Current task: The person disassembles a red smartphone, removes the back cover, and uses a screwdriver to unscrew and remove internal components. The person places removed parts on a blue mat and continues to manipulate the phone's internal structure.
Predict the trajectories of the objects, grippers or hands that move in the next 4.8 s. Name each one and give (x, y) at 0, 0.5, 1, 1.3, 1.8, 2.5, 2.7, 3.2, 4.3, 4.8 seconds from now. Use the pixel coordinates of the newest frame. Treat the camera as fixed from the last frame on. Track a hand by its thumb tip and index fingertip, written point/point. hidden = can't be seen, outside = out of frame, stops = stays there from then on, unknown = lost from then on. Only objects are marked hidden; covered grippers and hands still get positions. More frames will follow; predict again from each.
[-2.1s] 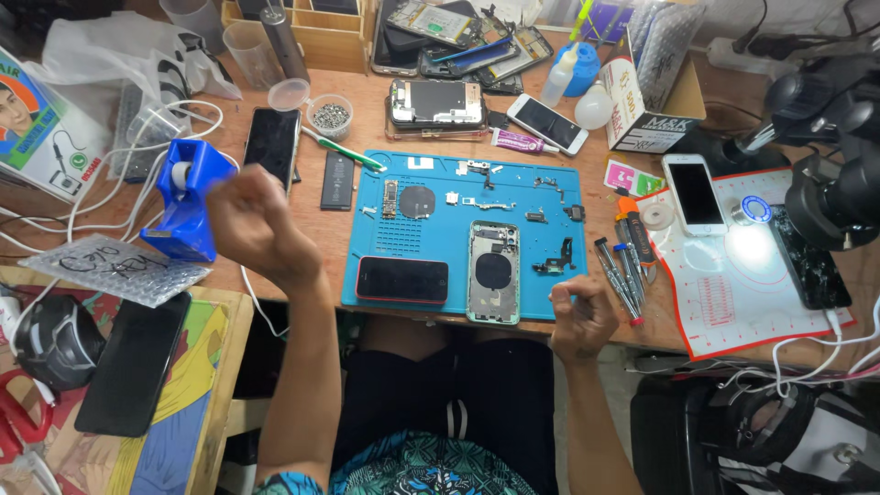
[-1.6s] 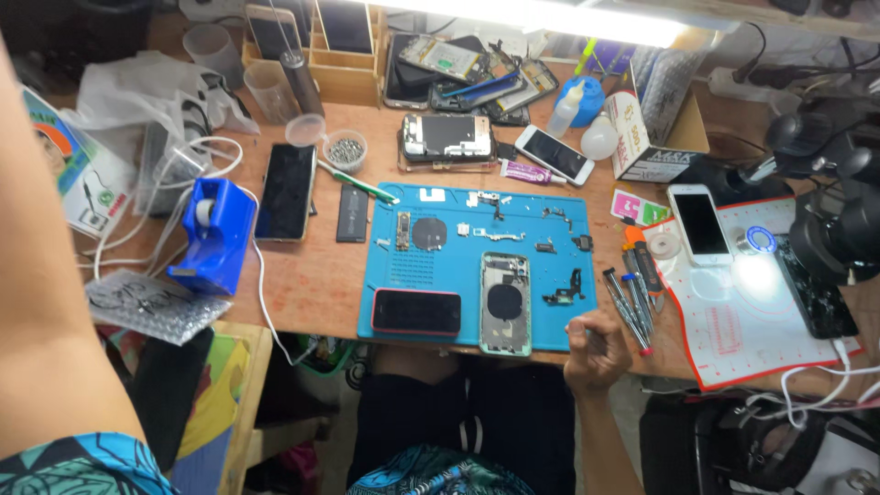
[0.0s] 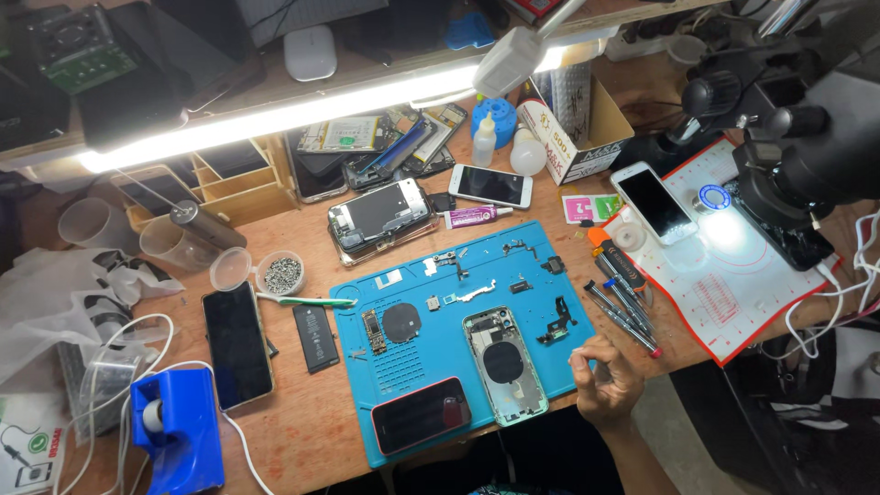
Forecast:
red smartphone: (421, 415) (421, 415) (421, 415) (421, 415) (421, 415) (421, 415) (421, 415) (421, 415) (429, 407) (446, 414)
right hand: (576, 356)/(577, 354) (577, 356)/(578, 355) (580, 350)/(581, 348) (578, 344)/(579, 340) (567, 344)/(570, 344) (559, 345)/(562, 341) (552, 347)/(558, 340) (542, 344)/(547, 334) (523, 410)/(530, 392) (528, 411)/(534, 390)

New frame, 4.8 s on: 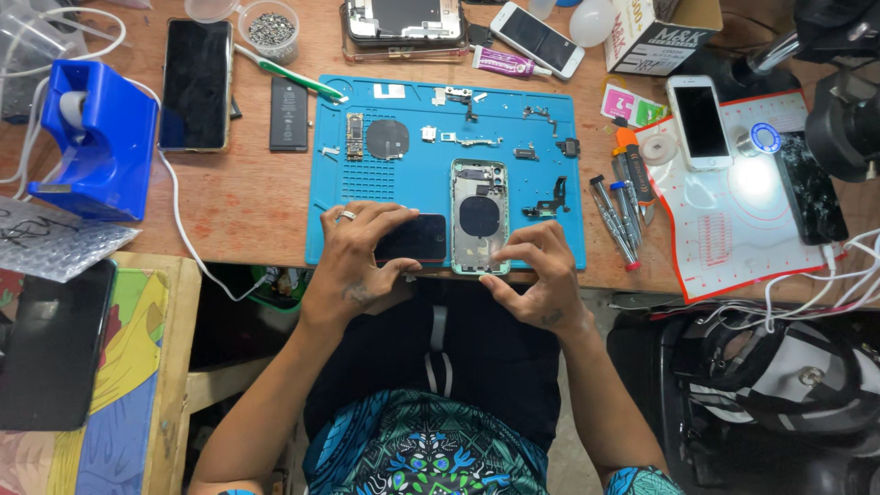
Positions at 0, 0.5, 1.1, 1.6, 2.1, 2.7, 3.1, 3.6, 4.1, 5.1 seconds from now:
red-capped precision screwdriver: (616, 231) (616, 231) (616, 231) (616, 231) (616, 231) (616, 231) (616, 231) (616, 231) (618, 229) (650, 237)
left hand: (424, 269)/(414, 216) (427, 266)/(420, 210) (380, 266)/(373, 198) (371, 263)/(353, 197) (370, 264)/(353, 198) (367, 270)/(349, 204) (368, 268)/(349, 204) (368, 267)/(348, 203) (368, 267)/(348, 202) (373, 273)/(346, 210)
right hand: (482, 278)/(497, 259) (438, 265)/(429, 208) (424, 256)/(429, 175) (508, 239)/(520, 201) (570, 248)/(578, 230) (637, 243)/(643, 234) (627, 233)/(637, 219) (655, 233)/(660, 223) (622, 260)/(646, 246) (657, 240)/(672, 239)

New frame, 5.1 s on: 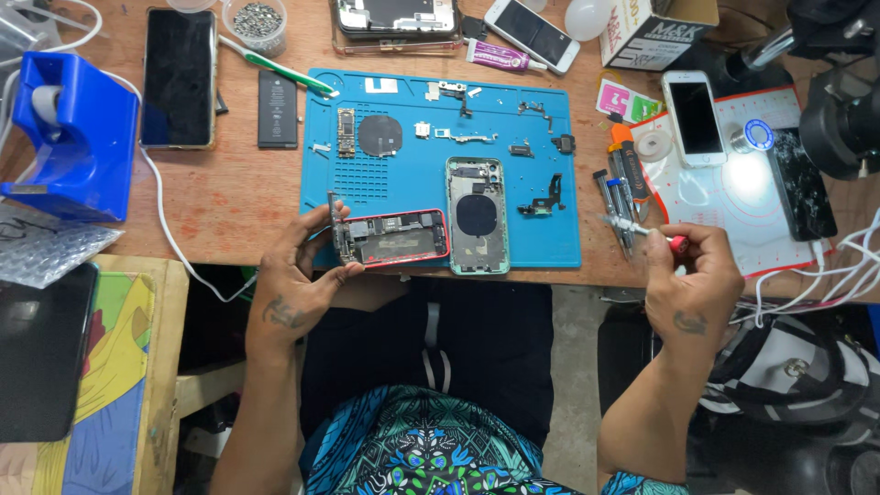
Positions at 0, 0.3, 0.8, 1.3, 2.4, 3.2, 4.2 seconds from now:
red smartphone: (393, 238) (394, 238) (382, 242) (369, 248) (368, 248) (375, 240) (380, 240)
red-capped precision screwdriver: (643, 231) (574, 218) (376, 217) (357, 219) (349, 218) (353, 217) (355, 214)
right hand: (650, 233)/(664, 233) (603, 230)/(615, 223) (378, 223)/(385, 175) (351, 231)/(347, 180) (347, 234)/(342, 200) (358, 225)/(353, 183) (369, 218)/(359, 175)

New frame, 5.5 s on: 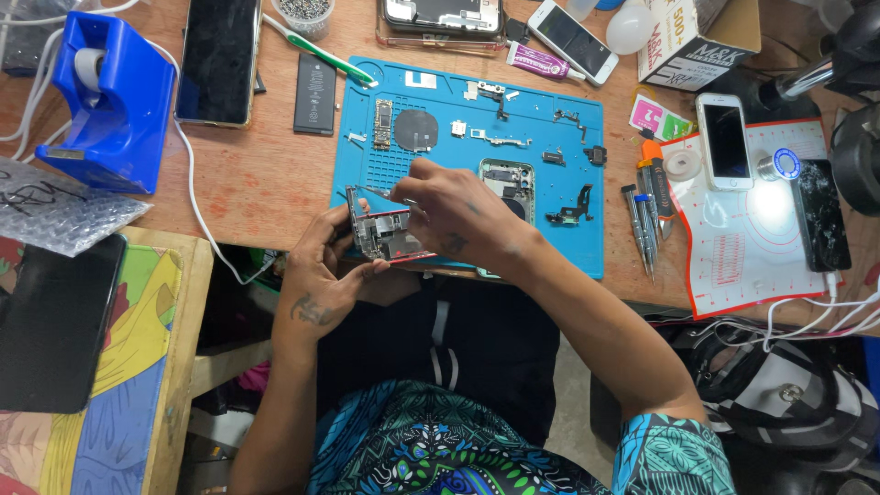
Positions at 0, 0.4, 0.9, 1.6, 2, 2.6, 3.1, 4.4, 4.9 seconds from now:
red-capped precision screwdriver: (388, 195) (382, 189) (384, 196) (387, 175) (409, 200) (396, 209) (397, 206) (386, 187) (393, 192)
right hand: (415, 219)/(396, 198) (394, 203)/(387, 189) (394, 206)/(355, 183) (408, 177)/(369, 163) (419, 204)/(415, 193) (403, 215)/(398, 206) (394, 212)/(392, 197) (377, 204)/(386, 160) (382, 206)/(396, 161)

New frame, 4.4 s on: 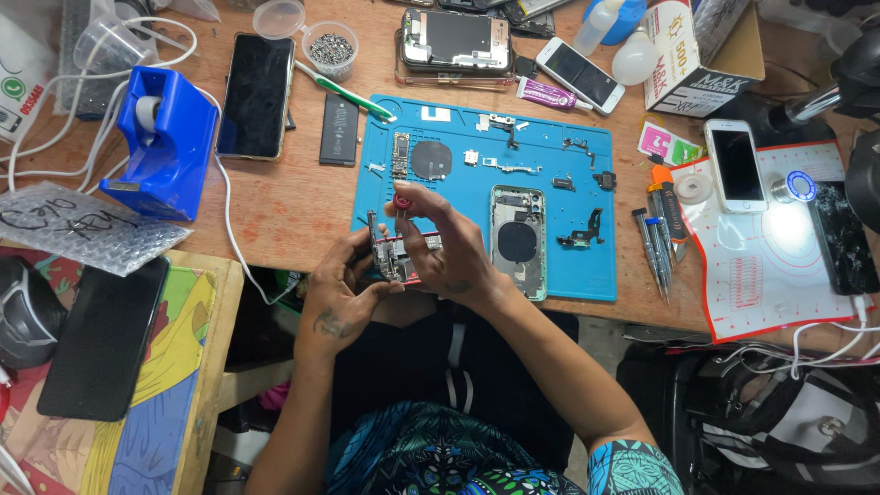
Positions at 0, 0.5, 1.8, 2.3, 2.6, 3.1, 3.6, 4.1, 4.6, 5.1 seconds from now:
red-capped precision screwdriver: (400, 214) (407, 219) (417, 206) (417, 221) (413, 230) (413, 240) (411, 231) (413, 229) (424, 212) (403, 186)
right hand: (392, 230)/(400, 190) (397, 232)/(409, 191) (409, 224)/(426, 168) (409, 240)/(418, 189) (405, 246)/(407, 200) (407, 245)/(401, 209) (409, 240)/(406, 200) (414, 239)/(408, 197) (421, 219)/(427, 177) (404, 189)/(420, 162)

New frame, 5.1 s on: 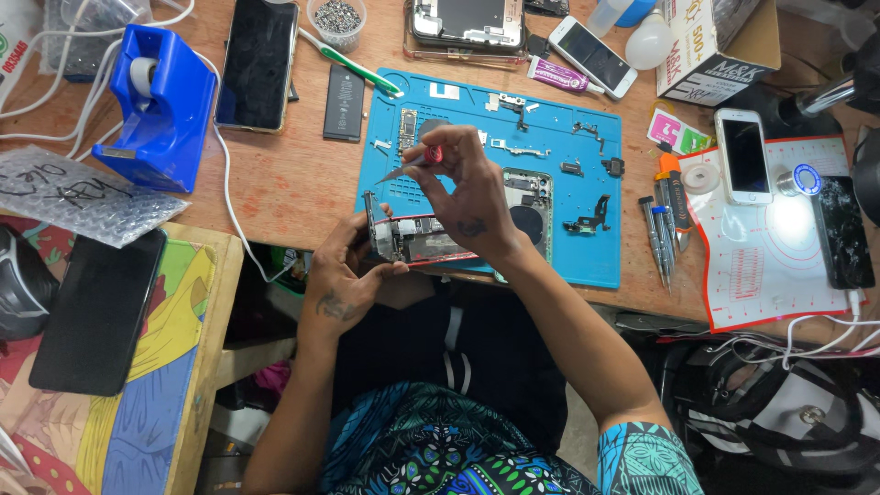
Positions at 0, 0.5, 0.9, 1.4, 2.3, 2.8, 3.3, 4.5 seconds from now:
red-capped precision screwdriver: (410, 165) (412, 193) (400, 196) (402, 214) (403, 164) (407, 217) (412, 226) (404, 194)
small silver connector cover plate: (407, 227) (405, 225) (405, 225) (406, 225) (407, 224) (402, 225) (403, 226) (387, 204)
right hand: (411, 169)/(429, 140) (438, 207)/(420, 191) (421, 214)/(414, 200) (423, 209)/(382, 187) (433, 191)/(410, 171) (412, 239)/(405, 214) (415, 237)/(405, 222) (405, 187)/(397, 173)

